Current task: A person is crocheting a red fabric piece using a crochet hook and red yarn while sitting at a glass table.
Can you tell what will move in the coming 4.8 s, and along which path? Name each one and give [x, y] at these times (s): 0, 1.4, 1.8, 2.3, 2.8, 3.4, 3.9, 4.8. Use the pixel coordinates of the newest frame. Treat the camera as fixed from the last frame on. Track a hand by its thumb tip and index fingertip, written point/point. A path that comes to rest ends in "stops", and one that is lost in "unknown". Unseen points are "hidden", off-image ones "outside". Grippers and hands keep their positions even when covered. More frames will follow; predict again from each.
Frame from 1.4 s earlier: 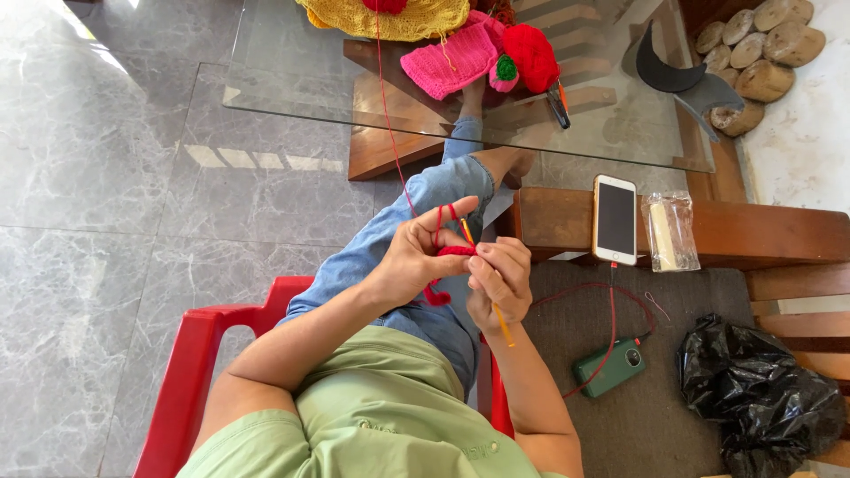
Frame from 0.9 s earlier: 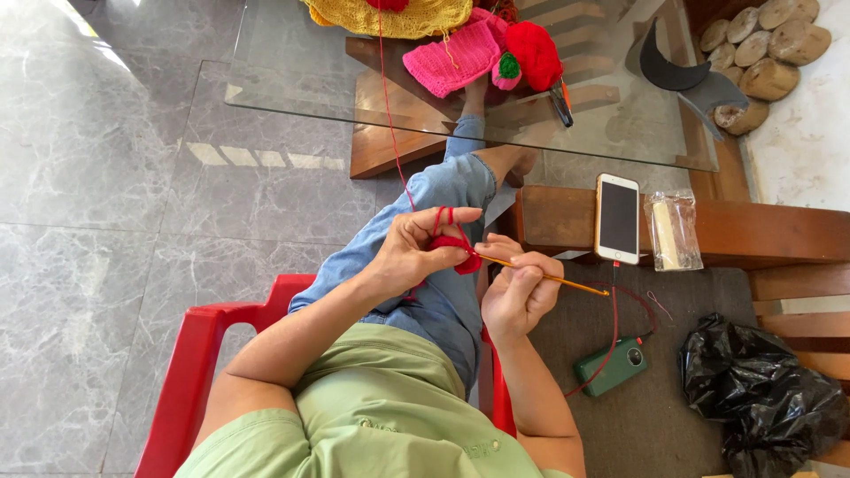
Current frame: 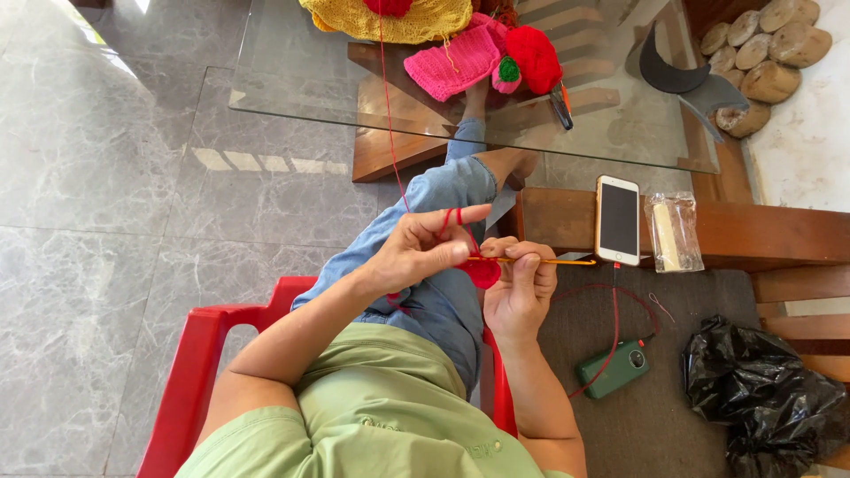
orange crochet hook: [531, 260] [537, 279] [534, 293] [528, 274] [531, 265] [526, 286] [505, 275] [519, 268]
red crochet piece with yarn: [478, 270] [455, 265] [457, 265] [468, 271] [475, 283] [468, 268] stops
left hand: [465, 249]/[480, 207] [461, 262]/[474, 220] [465, 263]/[477, 217] [477, 276]/[485, 235] [439, 239]/[464, 224] [479, 274]/[451, 170] [482, 274]/[447, 174] [472, 269]/[450, 179]
right hand: [532, 259]/[510, 258] [530, 276]/[509, 269] [528, 280]/[510, 274] [520, 266]/[501, 265] [538, 265]/[516, 267] [516, 279]/[500, 272] [490, 270]/[485, 254] [517, 269]/[498, 256]

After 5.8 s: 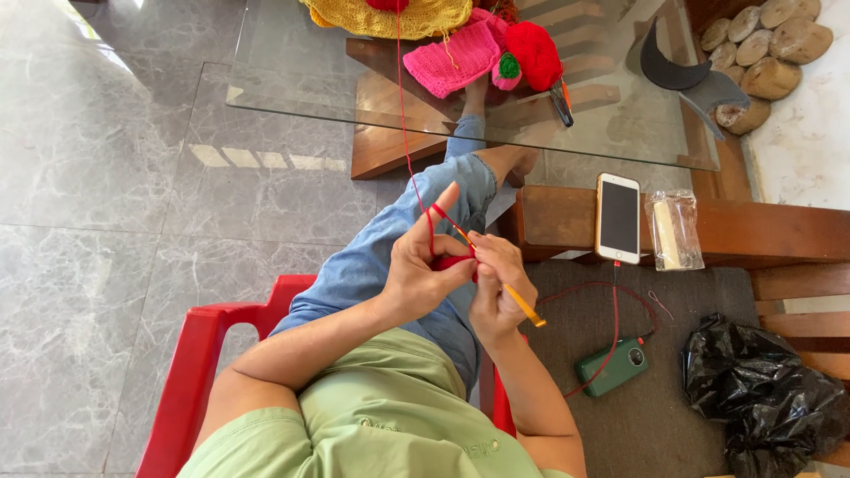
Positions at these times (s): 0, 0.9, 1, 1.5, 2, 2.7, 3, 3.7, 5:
orange crochet hook: [498, 274] [525, 259] [524, 259] [525, 277] [490, 289] [538, 289] [515, 282] [506, 274] [534, 267]
left hand: [476, 265]/[453, 186] [458, 277]/[475, 208] [458, 277]/[475, 208] [459, 269]/[477, 222] [469, 258]/[475, 204] [466, 261]/[476, 207] [475, 273]/[476, 207] [468, 272]/[467, 199] [456, 268]/[474, 218]
right hand: [489, 267]/[482, 255] [532, 258]/[506, 259] [531, 258]/[506, 258] [510, 270]/[492, 265] [472, 273]/[473, 260] [534, 285]/[513, 277] [511, 275]/[496, 266] [495, 276]/[480, 254] [539, 265]/[513, 262]

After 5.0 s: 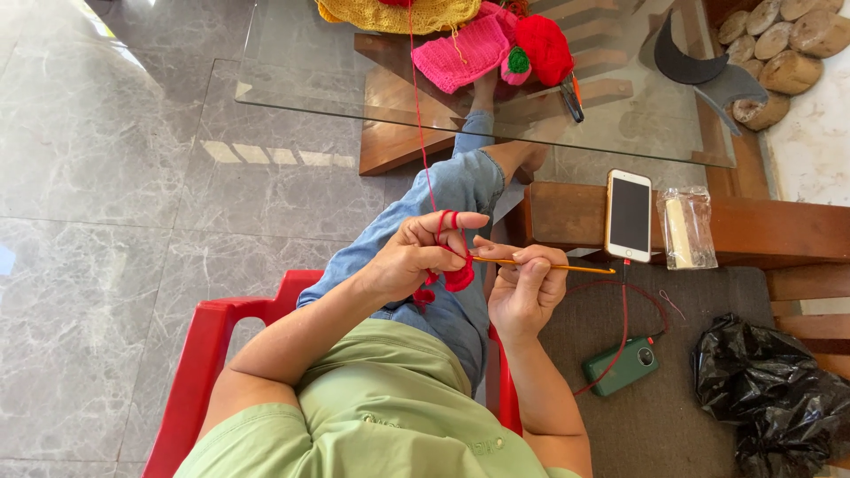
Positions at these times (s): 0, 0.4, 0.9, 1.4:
orange crochet hook: [542, 266] [533, 256] [514, 277] [521, 257]
red crochet piece with yarn: [454, 274] [468, 267] [475, 263] [477, 260]
left hand: [463, 266]/[481, 216] [474, 264]/[481, 205] [488, 265]/[478, 195] [484, 260]/[472, 192]
right hand: [547, 263]/[521, 261] [539, 257]/[515, 253] [498, 266]/[491, 250] [521, 254]/[503, 246]

